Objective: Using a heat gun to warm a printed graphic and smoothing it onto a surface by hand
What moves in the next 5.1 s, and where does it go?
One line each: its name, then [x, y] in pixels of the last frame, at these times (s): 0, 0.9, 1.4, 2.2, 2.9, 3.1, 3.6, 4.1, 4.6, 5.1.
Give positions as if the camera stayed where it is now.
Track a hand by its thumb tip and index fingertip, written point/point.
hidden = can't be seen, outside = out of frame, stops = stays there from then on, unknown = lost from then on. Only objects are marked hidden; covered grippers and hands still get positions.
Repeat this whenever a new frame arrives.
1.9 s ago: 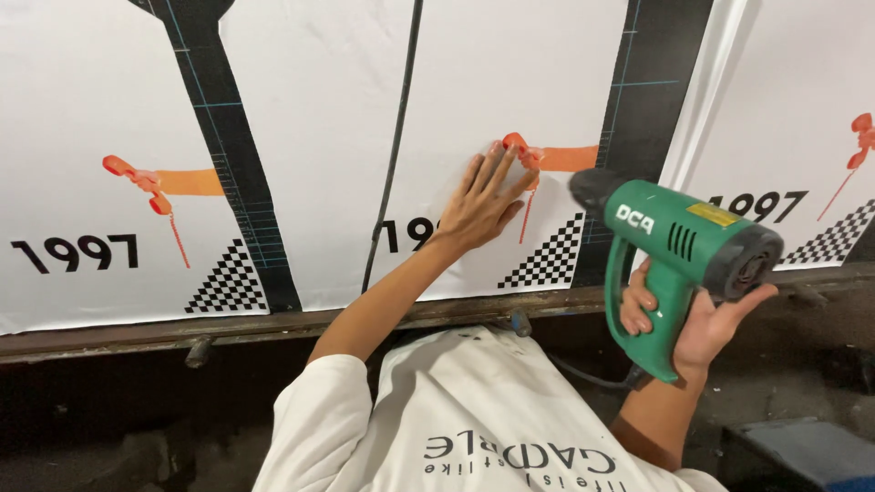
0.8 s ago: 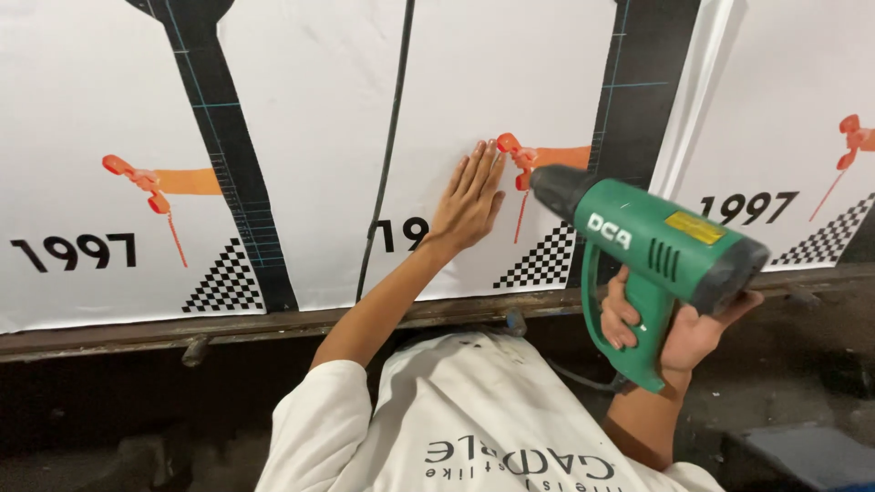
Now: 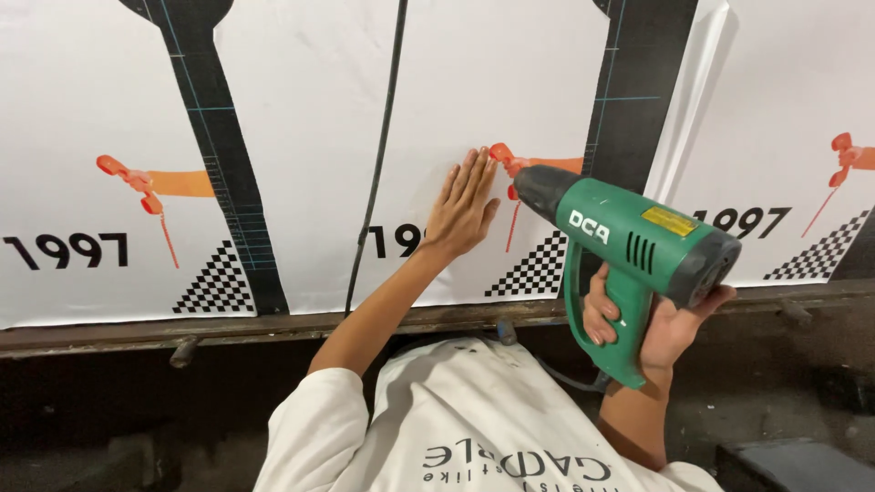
green heat gun: [632, 250] [603, 289] [609, 250] [629, 254] [610, 272] [610, 253] [598, 224] [608, 242] [614, 257] [604, 245]
left hand: [497, 199]/[494, 162] [500, 197]/[502, 160] [499, 197]/[501, 161] [503, 199]/[504, 163] [499, 196]/[498, 159] [496, 194]/[491, 157] [492, 193]/[476, 156] [494, 195]/[493, 158] [497, 193]/[500, 158] [492, 196]/[474, 156]
right hand: [729, 302]/[597, 275] [694, 319]/[582, 317] [703, 296]/[579, 277] [723, 305]/[600, 278] [693, 313]/[583, 304] [693, 297]/[579, 278] [683, 272]/[567, 249] [698, 284]/[579, 272] [697, 299]/[585, 290] [691, 285]/[573, 273]

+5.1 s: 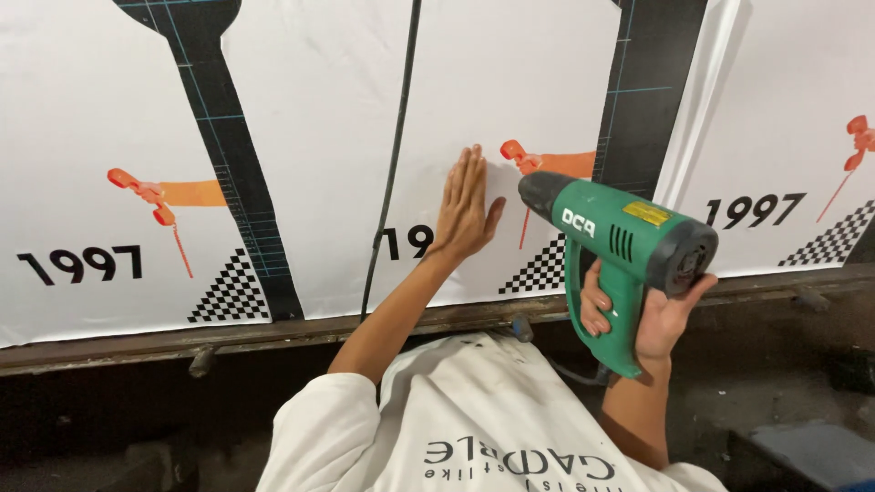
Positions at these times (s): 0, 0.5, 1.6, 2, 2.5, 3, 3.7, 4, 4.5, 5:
green heat gun: [621, 243] [644, 227] [622, 283] [599, 273] [586, 276] [604, 268] [605, 247] [594, 248] [596, 244] [589, 239]
black power cord: [395, 156] [395, 156] [395, 156] [386, 157] [399, 193] [310, 201] [359, 174] stops
left hand: [502, 197]/[482, 157] [515, 210]/[526, 177] [484, 194]/[489, 164] [438, 194]/[418, 166] [455, 255]/[401, 224] [352, 276]/[298, 264] [429, 191]/[420, 157] [462, 168]/[465, 131] [463, 161]/[468, 128] [456, 160]/[465, 130]
right hand: [712, 282]/[589, 273] [735, 277]/[610, 259] [718, 318]/[599, 315] [687, 327]/[578, 300] [672, 333]/[564, 308] [697, 321]/[580, 302] [701, 292]/[581, 278] [681, 297]/[566, 272] [679, 305]/[565, 271] [677, 298]/[561, 265]

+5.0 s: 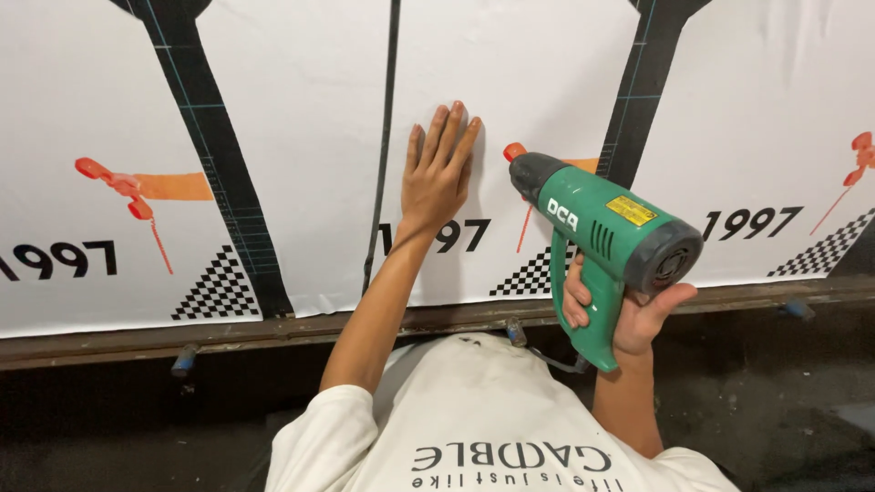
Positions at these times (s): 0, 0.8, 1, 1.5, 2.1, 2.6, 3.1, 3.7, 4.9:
green heat gun: [604, 235] [605, 231] [614, 234] [610, 239] [620, 240] [628, 269] [630, 248] [616, 240] [631, 246]
right hand: [693, 298]/[574, 261] [691, 293]/[574, 255] [696, 298]/[579, 257] [697, 302]/[579, 264] [706, 310]/[587, 275] [718, 328]/[597, 304] [722, 311]/[599, 274] [711, 300]/[586, 273] [716, 309]/[598, 273]

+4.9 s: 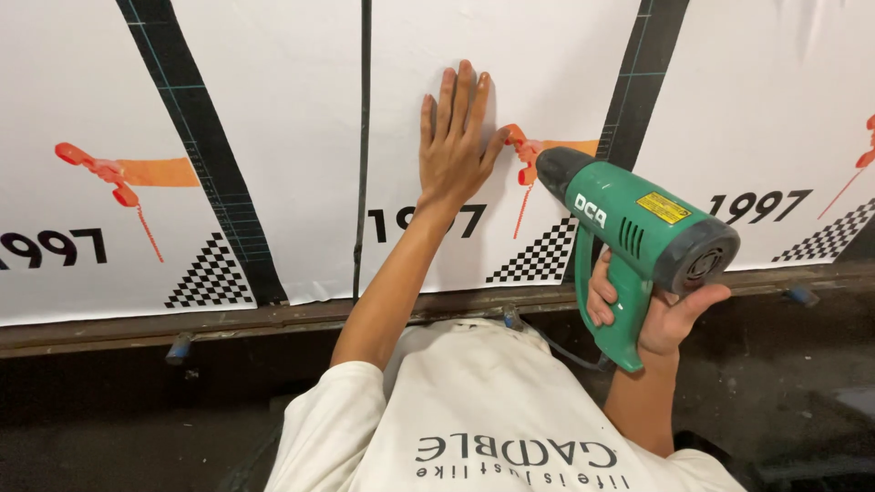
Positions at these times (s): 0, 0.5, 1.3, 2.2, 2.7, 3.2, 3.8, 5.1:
green heat gun: [634, 234] [624, 252] [604, 285] [626, 239] [648, 241] [670, 226] [690, 231] [685, 234]
left hand: [510, 126]/[483, 77] [504, 122]/[479, 74] [504, 121]/[481, 73] [500, 123]/[477, 74] [507, 125]/[478, 75] [505, 126]/[476, 76] [505, 125]/[475, 77] [523, 183]/[526, 125]
right hand: [722, 299]/[600, 262] [712, 310]/[595, 279] [685, 334]/[583, 322] [718, 303]/[593, 272] [742, 302]/[615, 271] [754, 293]/[627, 256] [775, 302]/[648, 268] [768, 306]/[642, 271]

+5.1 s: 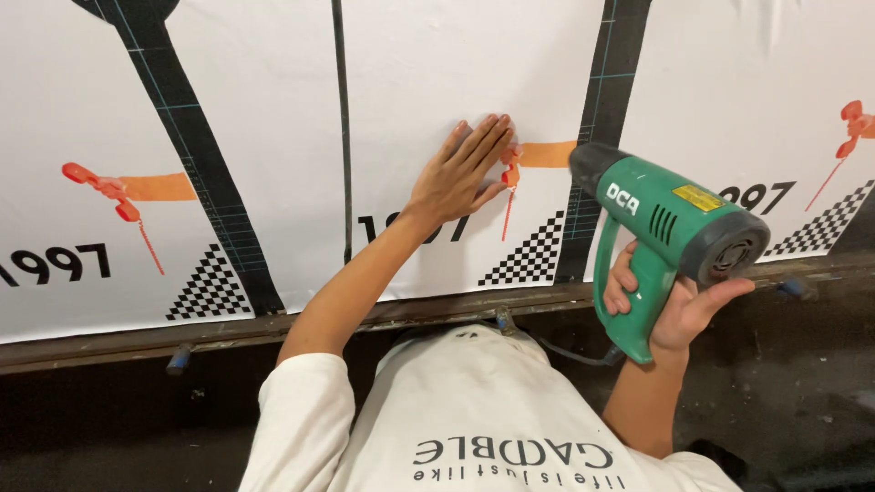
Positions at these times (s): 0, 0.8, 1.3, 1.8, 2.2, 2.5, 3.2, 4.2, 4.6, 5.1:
green heat gun: [664, 225] [645, 237] [642, 228] [608, 220] [600, 221] [598, 216] [608, 226] [596, 217] [606, 213] [609, 225]
left hand: [511, 184]/[510, 128] [513, 179]/[510, 124] [501, 161]/[499, 118] [463, 126]/[465, 90] [461, 127]/[472, 103] [461, 127]/[473, 104] [455, 129]/[464, 102] [455, 126]/[473, 106] [489, 130]/[466, 83] [502, 140]/[457, 81]
right hand: [746, 292]/[626, 264] [733, 294]/[611, 266] [728, 287]/[605, 263] [703, 271]/[578, 252] [694, 268]/[572, 256] [691, 266]/[569, 253] [703, 276]/[580, 259] [689, 259]/[567, 254] [694, 257]/[574, 250] [701, 266]/[581, 260]

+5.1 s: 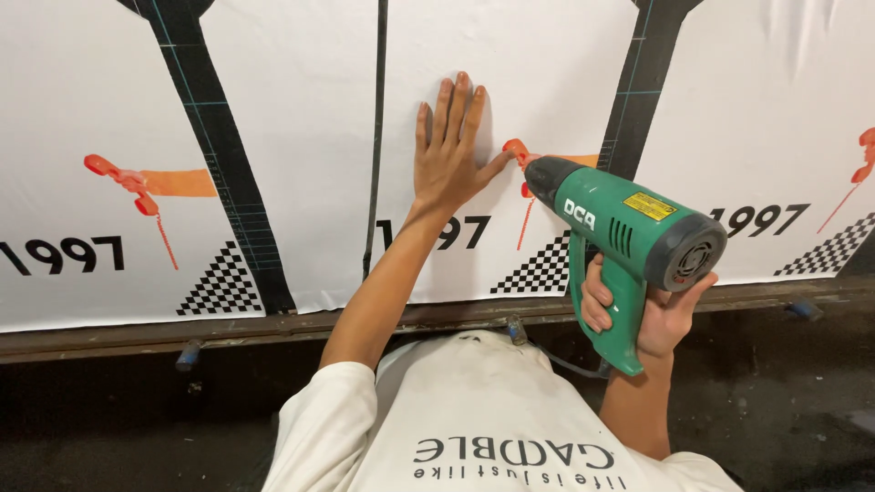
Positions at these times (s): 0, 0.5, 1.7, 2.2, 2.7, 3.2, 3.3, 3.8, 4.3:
green heat gun: [623, 236] [613, 232] [634, 230] [632, 246] [624, 256] [617, 270] [616, 274] [600, 293] [623, 256]
left hand: [519, 149]/[479, 89] [500, 140]/[483, 93] [502, 149]/[515, 115] [505, 158]/[517, 135] [502, 154]/[510, 134] [502, 151]/[512, 134] [504, 151]/[512, 133] [502, 150]/[512, 132] [492, 138]/[506, 118]
right hand: [714, 280]/[593, 269] [706, 277]/[587, 268] [721, 280]/[599, 265] [724, 301]/[599, 272] [715, 310]/[597, 282] [705, 317]/[592, 299] [702, 319]/[593, 301] [690, 327]/[584, 315] [709, 310]/[594, 286]

